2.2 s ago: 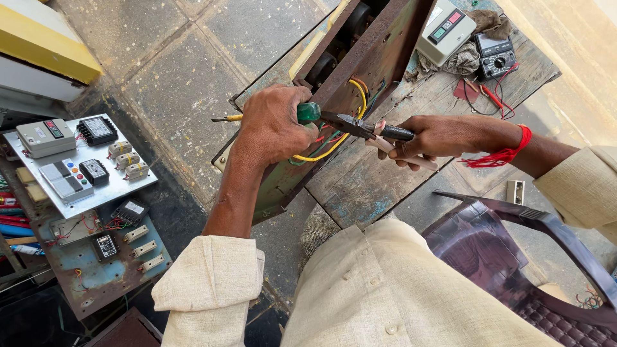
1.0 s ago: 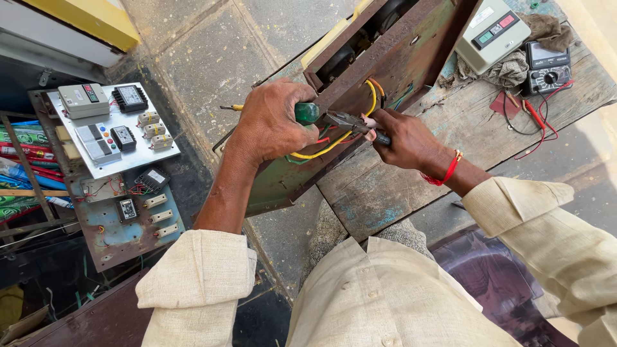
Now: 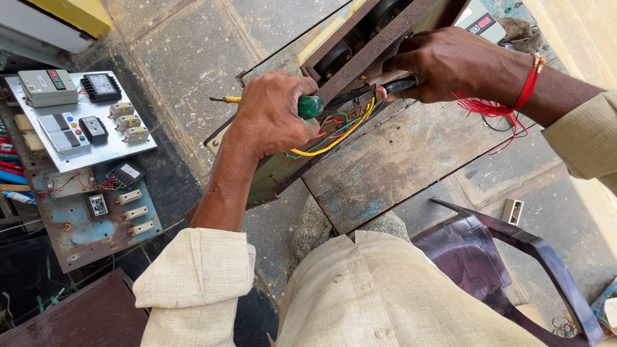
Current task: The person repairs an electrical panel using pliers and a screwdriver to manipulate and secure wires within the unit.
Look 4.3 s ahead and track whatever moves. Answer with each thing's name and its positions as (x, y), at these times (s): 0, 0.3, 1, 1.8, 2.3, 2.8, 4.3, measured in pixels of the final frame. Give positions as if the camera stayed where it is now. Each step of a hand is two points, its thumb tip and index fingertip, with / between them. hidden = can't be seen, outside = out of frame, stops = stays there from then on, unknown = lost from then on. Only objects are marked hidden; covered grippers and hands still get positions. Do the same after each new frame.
pliers with pink and black handles: (376, 92) (376, 94) (373, 109) (357, 147) (360, 148) (361, 148) (340, 159)
left hand: (308, 124)/(313, 88) (310, 127)/(313, 88) (312, 131)/(313, 92) (309, 133)/(309, 100) (313, 129)/(312, 99) (311, 130)/(309, 99) (312, 137)/(314, 99)
right hand: (396, 98)/(377, 73) (398, 102)/(383, 74) (386, 127)/(392, 124) (369, 162)/(363, 184) (375, 159)/(372, 188) (370, 171)/(370, 182) (336, 184)/(333, 188)

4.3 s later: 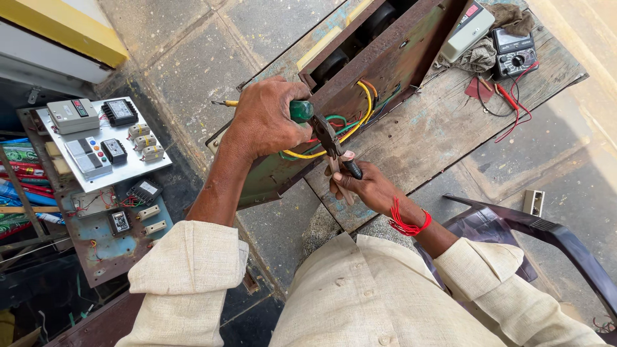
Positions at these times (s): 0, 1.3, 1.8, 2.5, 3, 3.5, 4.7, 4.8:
pliers with pink and black handles: (336, 153) (336, 153) (340, 153) (338, 148) (335, 154) (324, 158) (343, 165) (338, 166)
right hand: (334, 177)/(332, 183) (331, 179)/(331, 174) (336, 184)/(344, 182) (346, 181)/(348, 168) (339, 180)/(345, 175) (317, 176)/(322, 167) (329, 194)/(349, 172) (325, 195)/(348, 171)

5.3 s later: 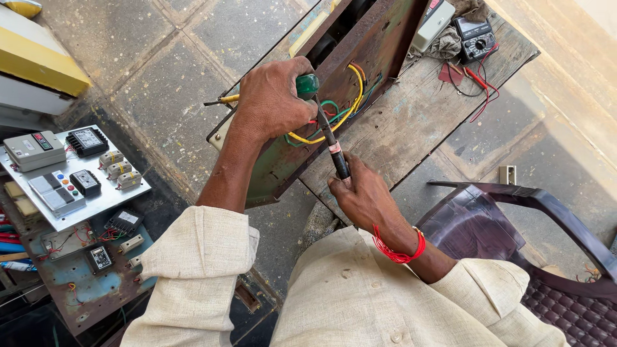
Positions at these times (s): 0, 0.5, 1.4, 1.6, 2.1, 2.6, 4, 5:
pliers with pink and black handles: (334, 145) (340, 144) (362, 141) (368, 132) (362, 131) (365, 131) (354, 120) (360, 129)
green-handled screwdriver: (307, 86) (308, 87) (302, 91) (305, 88) (314, 85) (316, 83) (306, 101) (301, 97)
left hand: (311, 108)/(307, 79) (311, 110)/(308, 79) (304, 113)/(303, 80) (308, 111)/(306, 83) (320, 112)/(310, 76) (321, 111)/(313, 80) (309, 119)/(309, 86) (305, 121)/(303, 82)
right hand: (330, 179)/(343, 159) (331, 169)/(336, 165) (371, 162)/(359, 163) (376, 163)/(378, 140) (375, 166)/(385, 126) (378, 162)/(392, 138) (355, 135)/(351, 119) (367, 152)/(368, 156)

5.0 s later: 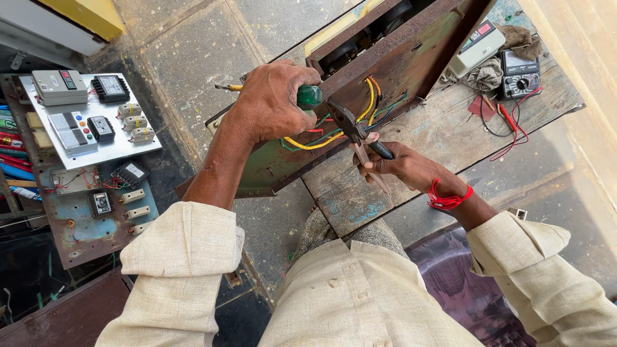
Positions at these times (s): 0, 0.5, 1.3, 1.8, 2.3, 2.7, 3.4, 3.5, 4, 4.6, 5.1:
pliers with pink and black handles: (363, 141) (354, 146) (339, 153) (334, 157) (319, 155) (327, 162) (330, 160) (329, 159) (341, 160) (357, 155) (355, 158)
green-handled screwdriver: (308, 97) (310, 99) (312, 97) (319, 101) (313, 100) (315, 103) (310, 101) (313, 101) (314, 100) (319, 102) (321, 99)
left hand: (307, 122)/(314, 82) (307, 121)/(313, 88) (303, 121)/(315, 83) (317, 123)/(321, 90) (312, 120)/(319, 84) (313, 124)/(318, 92) (311, 120)/(319, 85) (311, 123)/(319, 85) (312, 122)/(317, 91) (310, 122)/(317, 89) (320, 125)/(319, 90)
right hand: (365, 166)/(365, 170) (359, 178)/(347, 179) (332, 179)/(326, 183) (320, 189)/(314, 187) (306, 193)/(297, 179) (336, 183)/(311, 173) (317, 192)/(313, 201) (316, 193)/(309, 198) (348, 193)/(327, 200) (364, 190)/(359, 199) (360, 205)/(355, 202)

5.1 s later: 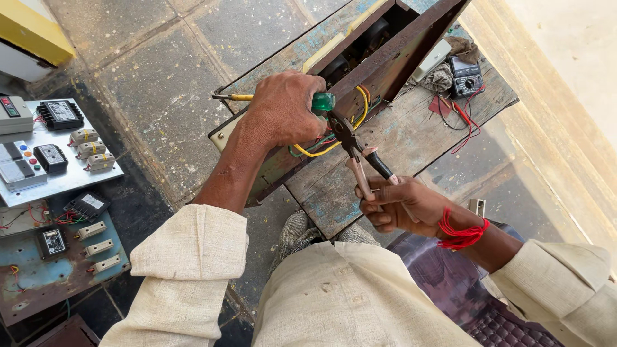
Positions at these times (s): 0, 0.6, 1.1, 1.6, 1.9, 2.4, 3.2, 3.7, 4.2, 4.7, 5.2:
pliers with pink and black handles: (360, 155) (382, 135) (368, 153) (370, 150) (381, 136) (384, 141) (345, 140) (371, 149) (384, 134) (354, 154) (361, 152)
green-handled screwdriver: (323, 102) (330, 102) (328, 103) (330, 106) (339, 106) (344, 108) (318, 107) (323, 109) (329, 104) (321, 107) (319, 104)
left hand: (324, 127)/(320, 95) (319, 123)/(319, 111) (317, 126)/(323, 97) (318, 121)/(320, 107) (318, 119)/(322, 111) (324, 120)/(323, 115) (318, 130)/(320, 91) (323, 128)/(324, 100) (326, 126)/(326, 101) (317, 129)/(319, 101) (320, 129)/(321, 92)
right hand: (370, 199)/(363, 198) (410, 165)/(422, 158) (376, 188)/(371, 178) (377, 181)/(380, 187) (398, 167)/(406, 174) (395, 166)/(414, 180) (346, 151)/(347, 135) (381, 176)/(385, 178) (409, 165)/(415, 172) (355, 181)/(353, 176) (369, 180)/(365, 182)

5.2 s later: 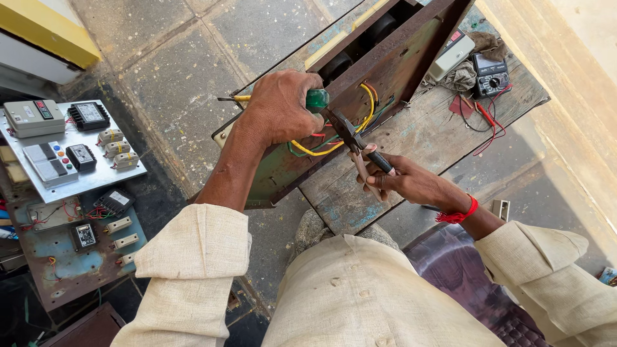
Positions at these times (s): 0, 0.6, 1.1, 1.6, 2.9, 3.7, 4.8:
pliers with pink and black handles: (361, 149) (348, 150) (331, 149) (364, 146) (335, 141) (379, 123) (351, 147)
right hand: (368, 178)/(365, 180) (343, 172)/(347, 180) (329, 173)/(321, 172) (384, 157)/(369, 173) (321, 143)/(319, 148) (394, 143)/(399, 150) (359, 174)/(341, 168)

